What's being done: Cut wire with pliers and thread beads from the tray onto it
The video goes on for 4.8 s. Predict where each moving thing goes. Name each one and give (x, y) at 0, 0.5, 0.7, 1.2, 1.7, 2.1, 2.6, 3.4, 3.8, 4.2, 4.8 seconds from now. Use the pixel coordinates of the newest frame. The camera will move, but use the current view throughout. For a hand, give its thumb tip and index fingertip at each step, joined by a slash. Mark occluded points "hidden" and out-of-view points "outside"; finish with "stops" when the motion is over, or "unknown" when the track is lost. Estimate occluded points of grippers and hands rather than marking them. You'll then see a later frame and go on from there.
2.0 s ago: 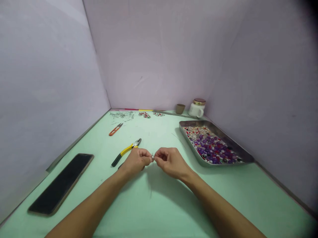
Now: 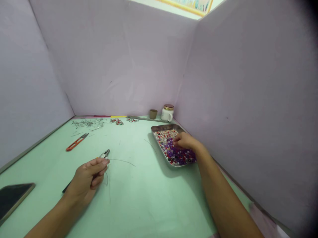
metal tray of beads: (175, 145) (174, 147) (170, 153) stops
right hand: (176, 146)/(173, 147) (167, 166)/(164, 170) (165, 173)/(164, 179) (162, 146)/(160, 145) (158, 143)/(157, 143) (164, 141)/(162, 140) (156, 146)/(155, 145) (167, 146)/(163, 146) unknown

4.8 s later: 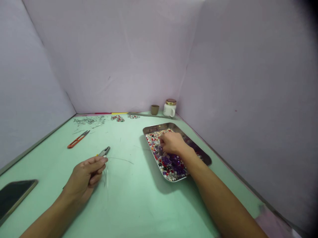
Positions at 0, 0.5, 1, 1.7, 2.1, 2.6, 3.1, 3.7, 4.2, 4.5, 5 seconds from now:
thin beaded wire: (108, 158) (92, 154) (87, 156) (83, 158) (84, 159) (83, 160) (87, 161) (105, 172) (110, 196) (110, 173) (119, 162)
left hand: (106, 159)/(100, 167) (91, 154)/(88, 162) (83, 153)/(83, 160) (74, 157)/(73, 159) (73, 160)/(73, 161) (72, 161)/(72, 163) (78, 165)/(78, 165) (105, 171)/(102, 174) (107, 196)/(102, 199) (93, 161)/(97, 156) (108, 165)/(111, 159)
right hand: (165, 146)/(163, 145) (122, 154)/(126, 151) (105, 180)/(110, 174) (108, 179)/(111, 174) (108, 179)/(113, 172) (109, 178)/(113, 173) (110, 177)/(113, 173) (126, 157)/(126, 158) (107, 195)/(110, 192) (113, 174)/(119, 174) (120, 165)/(125, 166)

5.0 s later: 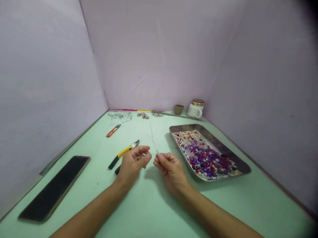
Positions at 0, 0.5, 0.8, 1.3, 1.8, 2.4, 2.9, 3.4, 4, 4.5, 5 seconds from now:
thin beaded wire: (157, 153) (151, 157) (149, 159) (147, 162) (151, 161) (147, 173) (153, 167) (157, 159) (150, 160) (150, 163) (150, 171)
left hand: (150, 154)/(149, 149) (150, 156)/(150, 161) (149, 156)/(151, 158) (148, 157)/(147, 164) (143, 155)/(142, 162) (145, 157)/(141, 164) (145, 168)/(158, 166) (152, 161)/(153, 165) (147, 164)/(147, 168) (145, 157)/(148, 153) (149, 165)/(148, 170)
right hand: (159, 156)/(161, 157) (151, 163)/(149, 161) (149, 165)/(149, 167) (147, 166)/(146, 170) (151, 163)/(151, 168) (150, 179)/(148, 185) (152, 170)/(149, 175) (156, 165)/(156, 172) (151, 161)/(152, 164) (150, 165)/(152, 170) (148, 179)/(151, 182)

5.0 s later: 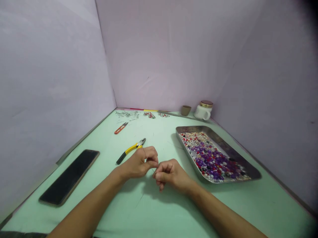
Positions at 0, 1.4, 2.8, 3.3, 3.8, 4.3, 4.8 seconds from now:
thin beaded wire: (157, 168) (159, 155) (161, 169) (160, 155) (161, 155) (159, 153) (157, 152)
left hand: (156, 162)/(155, 167) (157, 156)/(160, 159) (163, 167)/(162, 166) (158, 153)/(159, 145) (161, 155)/(160, 160) (158, 151)/(157, 157) (157, 150)/(154, 155)
right hand: (155, 175)/(157, 178) (159, 159)/(158, 158) (161, 174)/(161, 183) (162, 158)/(161, 164) (164, 158)/(161, 164) (161, 154)/(159, 157) (161, 153)/(156, 156)

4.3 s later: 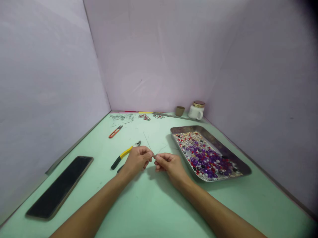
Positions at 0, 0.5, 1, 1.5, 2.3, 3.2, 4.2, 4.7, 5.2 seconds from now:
thin beaded wire: (154, 155) (151, 154) (152, 158) (152, 160) (155, 161) (153, 159) (164, 146) (156, 166) (150, 157)
left hand: (153, 154)/(152, 160) (151, 152)/(149, 158) (151, 154)/(149, 159) (153, 156)/(150, 161) (155, 158)/(152, 165) (154, 156)/(150, 161) (145, 154)/(147, 155) (156, 168)/(158, 170) (151, 158)/(149, 162)
right hand: (155, 157)/(154, 160) (155, 155)/(151, 159) (152, 158)/(152, 163) (154, 163)/(153, 170) (156, 162)/(155, 166) (153, 162)/(153, 166) (168, 146)/(169, 147) (159, 168)/(158, 169) (155, 159)/(152, 153)

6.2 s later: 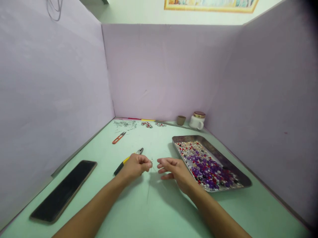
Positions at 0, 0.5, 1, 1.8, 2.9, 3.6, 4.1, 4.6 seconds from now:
left hand: (150, 165)/(149, 169) (152, 168)/(152, 173) (155, 169)/(154, 163) (152, 171)/(152, 172) unknown
right hand: (162, 160)/(158, 162) (161, 159)/(162, 165) (155, 168)/(155, 170) (154, 169)/(153, 165) (198, 161)/(193, 160) (200, 149)/(196, 149) (190, 153)/(188, 154) unknown

